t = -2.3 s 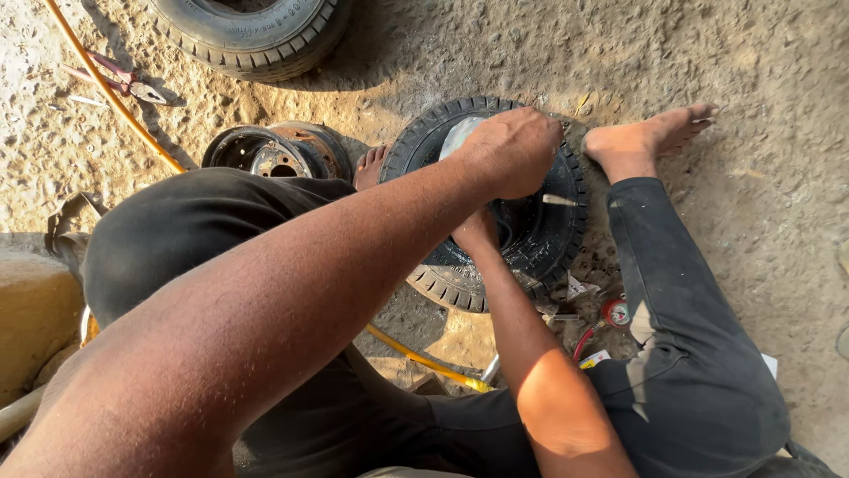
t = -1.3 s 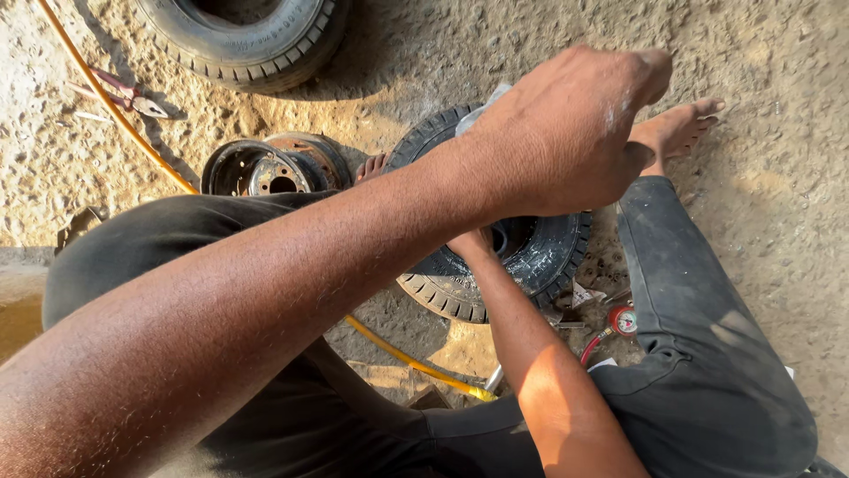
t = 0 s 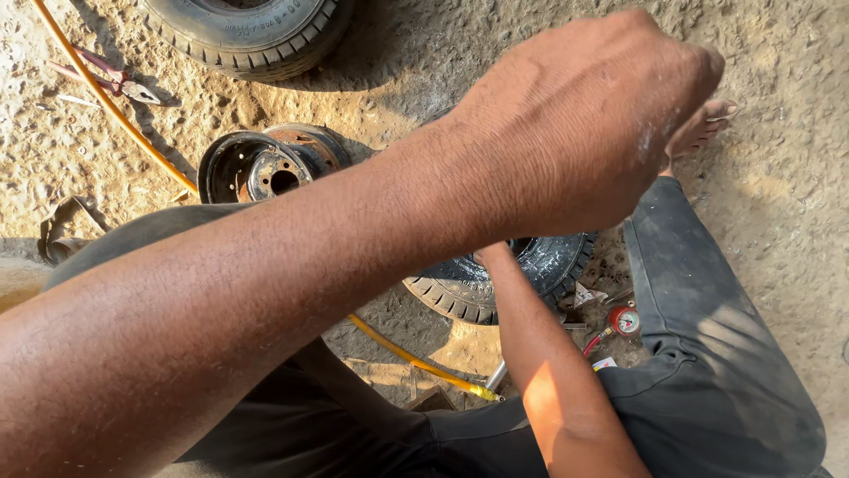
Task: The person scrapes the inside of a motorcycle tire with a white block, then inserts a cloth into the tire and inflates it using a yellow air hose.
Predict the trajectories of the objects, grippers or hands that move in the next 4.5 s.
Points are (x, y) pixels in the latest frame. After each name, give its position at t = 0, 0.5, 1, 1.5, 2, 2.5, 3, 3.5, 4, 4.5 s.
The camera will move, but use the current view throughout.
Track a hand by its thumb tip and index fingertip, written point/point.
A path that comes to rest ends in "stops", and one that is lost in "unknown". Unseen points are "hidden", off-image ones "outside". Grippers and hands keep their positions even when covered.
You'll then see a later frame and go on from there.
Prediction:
gray rubber inner tube: hidden hidden (531, 170) (560, 159) (535, 176) (532, 168) (522, 190) (516, 183) stops
left hand: (655, 120)/(664, 104) (623, 137)/(648, 115) (518, 156)/(505, 146) (568, 178)/(566, 176) (577, 127)/(575, 105) (547, 198)/(554, 177) (488, 248)/(484, 239) (523, 265)/(505, 259) (516, 267)/(498, 261) (509, 276)/(496, 263)
right hand: (460, 186)/(456, 187) (497, 173)/(487, 166) (466, 196)/(473, 178) (452, 201)/(463, 189) (461, 176)/(484, 161) (453, 205)/(464, 211) (562, 207)/(565, 207) (738, 260)/(732, 257) (718, 271)/(716, 266) (704, 272)/(704, 266)

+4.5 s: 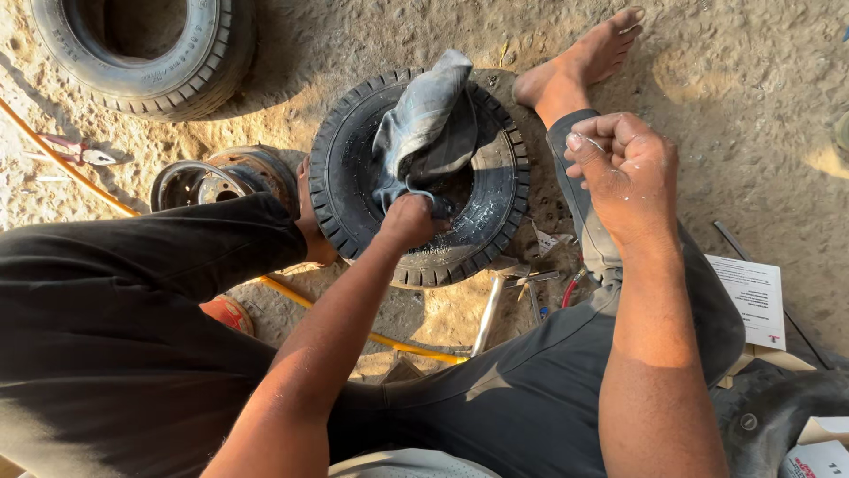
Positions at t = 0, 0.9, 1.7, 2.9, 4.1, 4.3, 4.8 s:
gray rubber inner tube: (427, 130) (434, 144) (435, 146) (433, 141) (436, 138) stops
left hand: (450, 223)/(438, 215) (448, 247)/(437, 232) (441, 236)/(431, 225) (459, 203)/(433, 227) (454, 213)/(453, 206) (455, 220)/(454, 214) (455, 224)/(458, 208)
right hand: (573, 140)/(578, 136) (562, 138)/(566, 139) (503, 169)/(517, 168) (496, 173)/(510, 169) (493, 183)/(505, 179) stops

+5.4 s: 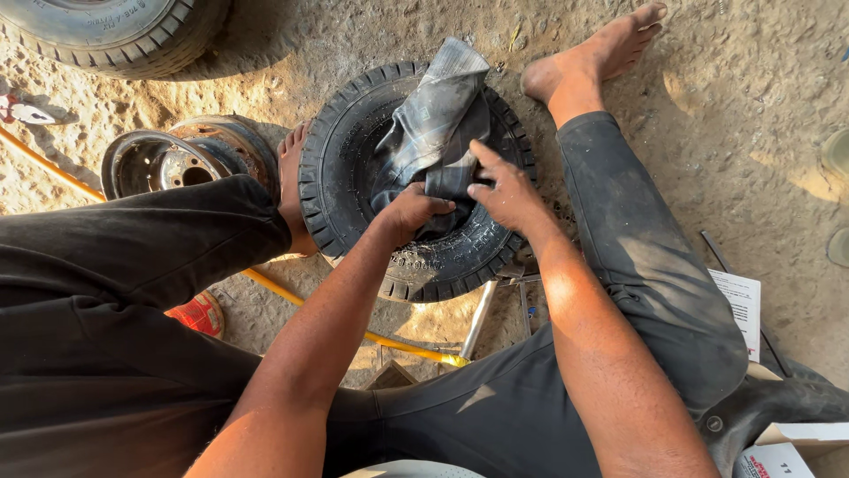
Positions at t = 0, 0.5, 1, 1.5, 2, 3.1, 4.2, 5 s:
gray rubber inner tube: (435, 126) (437, 117) (433, 121) (435, 119) (436, 121) (417, 116) (433, 120) (431, 120)
left hand: (458, 202)/(458, 193) (473, 182)/(450, 186) (449, 163)/(426, 170) (465, 167)/(457, 167) (464, 171)/(458, 175) (461, 161)/(451, 150) (478, 203)/(448, 197) (477, 189)/(450, 177)
right hand: (475, 192)/(476, 142) (480, 177)/(490, 126) (491, 163)/(505, 133) (501, 167)/(525, 138) (502, 170)/(525, 142) (444, 145)/(444, 90) (489, 156)/(528, 102) (489, 159)/(526, 101)

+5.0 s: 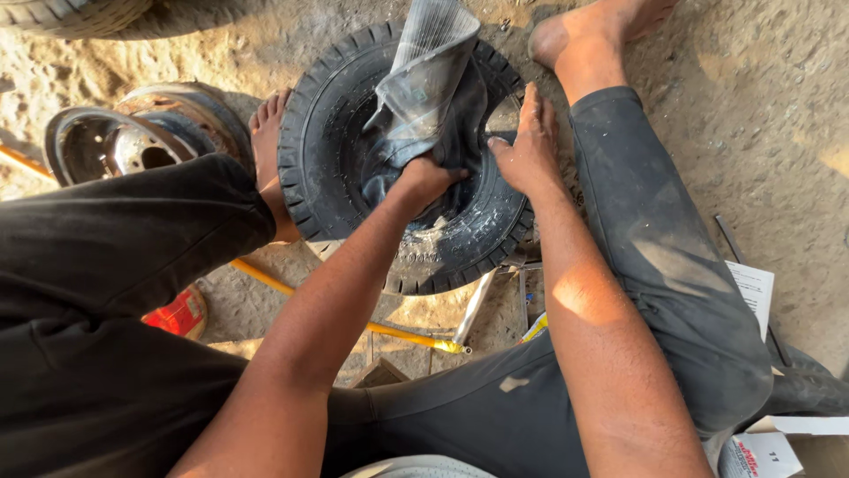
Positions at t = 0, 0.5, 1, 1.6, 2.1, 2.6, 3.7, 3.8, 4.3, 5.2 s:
gray rubber inner tube: (427, 96) (426, 104) (426, 102) (428, 101) (429, 100) (426, 111) (409, 142) (393, 134) (375, 130) (427, 165)
small black tire dusted with white powder: (409, 157) (411, 161) (412, 159) (413, 161) (413, 161) (414, 174) (415, 204) stops
left hand: (477, 177)/(447, 160) (464, 213)/(453, 189) (464, 208)/(457, 188) (450, 232)/(433, 213) (464, 215)/(453, 212) (441, 225)/(423, 228) (404, 99)/(391, 111) (364, 66)/(348, 82) (363, 44)/(331, 79) (441, 112)/(468, 96)
right hand: (491, 142)/(537, 76) (491, 144)/(538, 79) (491, 143)/(539, 78) (491, 144)/(539, 78) (488, 141)/(538, 73) (497, 152)/(558, 146) (451, 141)/(461, 141) (425, 171)/(438, 160) (369, 222)/(380, 203) (383, 219)/(393, 200)

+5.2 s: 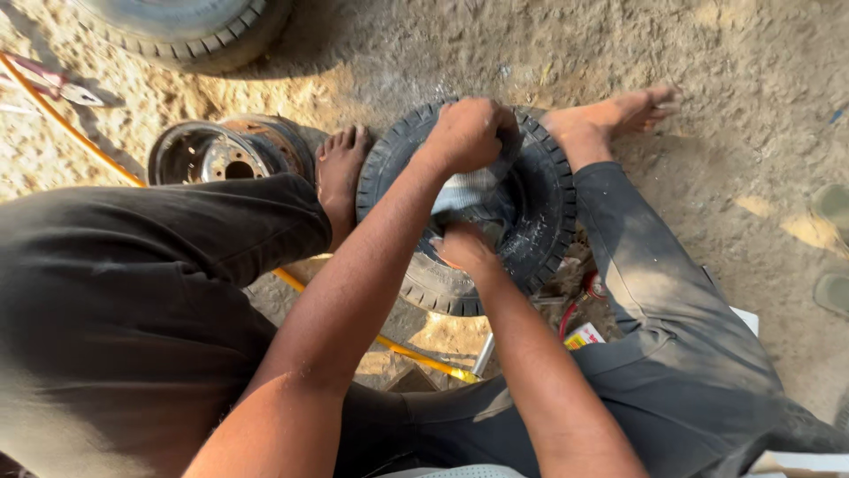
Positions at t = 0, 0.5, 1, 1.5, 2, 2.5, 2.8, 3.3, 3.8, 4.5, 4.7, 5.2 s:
gray rubber inner tube: (471, 189) (452, 165) (451, 158) (428, 155) (424, 160) (442, 167) (440, 161) hidden hidden hidden hidden hidden
left hand: (494, 142)/(515, 133) (532, 167)/(556, 138) (489, 91)/(502, 72) (431, 90)/(426, 21) unknown
right hand: (424, 236)/(431, 222) (423, 199)/(433, 185) (415, 204)/(425, 204) (414, 220)/(428, 207) (420, 239)/(440, 225) (425, 246)/(448, 239) (387, 174)/(432, 172) (432, 180)/(448, 172) (426, 186)/(441, 175) (414, 187)/(441, 176) (410, 192)/(441, 181) (386, 215)/(423, 193)

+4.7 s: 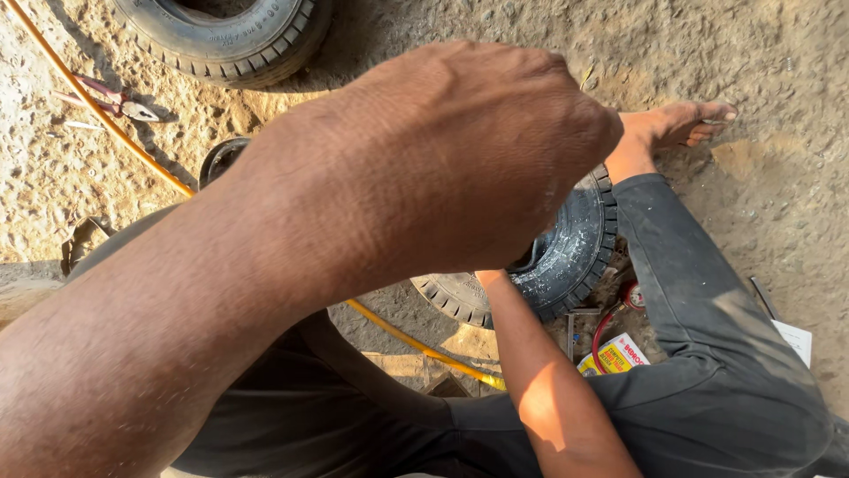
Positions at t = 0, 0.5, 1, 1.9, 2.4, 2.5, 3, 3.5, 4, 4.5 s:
gray rubber inner tube: hidden hidden (469, 192) (488, 210) (500, 202) stops
small black tire dusted with white powder: (517, 246) (517, 246) (504, 239) (504, 233) (505, 221) stops
left hand: (517, 164)/(511, 176) (585, 180)/(593, 175) (479, 135)/(503, 118) (449, 226)/(442, 201) (534, 137)/(526, 143) (535, 142)/(535, 140) (514, 170)/(523, 145) (514, 183)/(514, 160) (511, 180)/(511, 160) (498, 171)/(508, 159)
right hand: (449, 209)/(478, 195) (425, 232)/(460, 208) (419, 264)/(454, 242) (441, 281)/(462, 256) (467, 232)/(481, 246) (464, 227)/(482, 246) (447, 220)/(475, 208) (456, 222)/(462, 218) (448, 234)/(462, 229) (456, 217)/(463, 210)

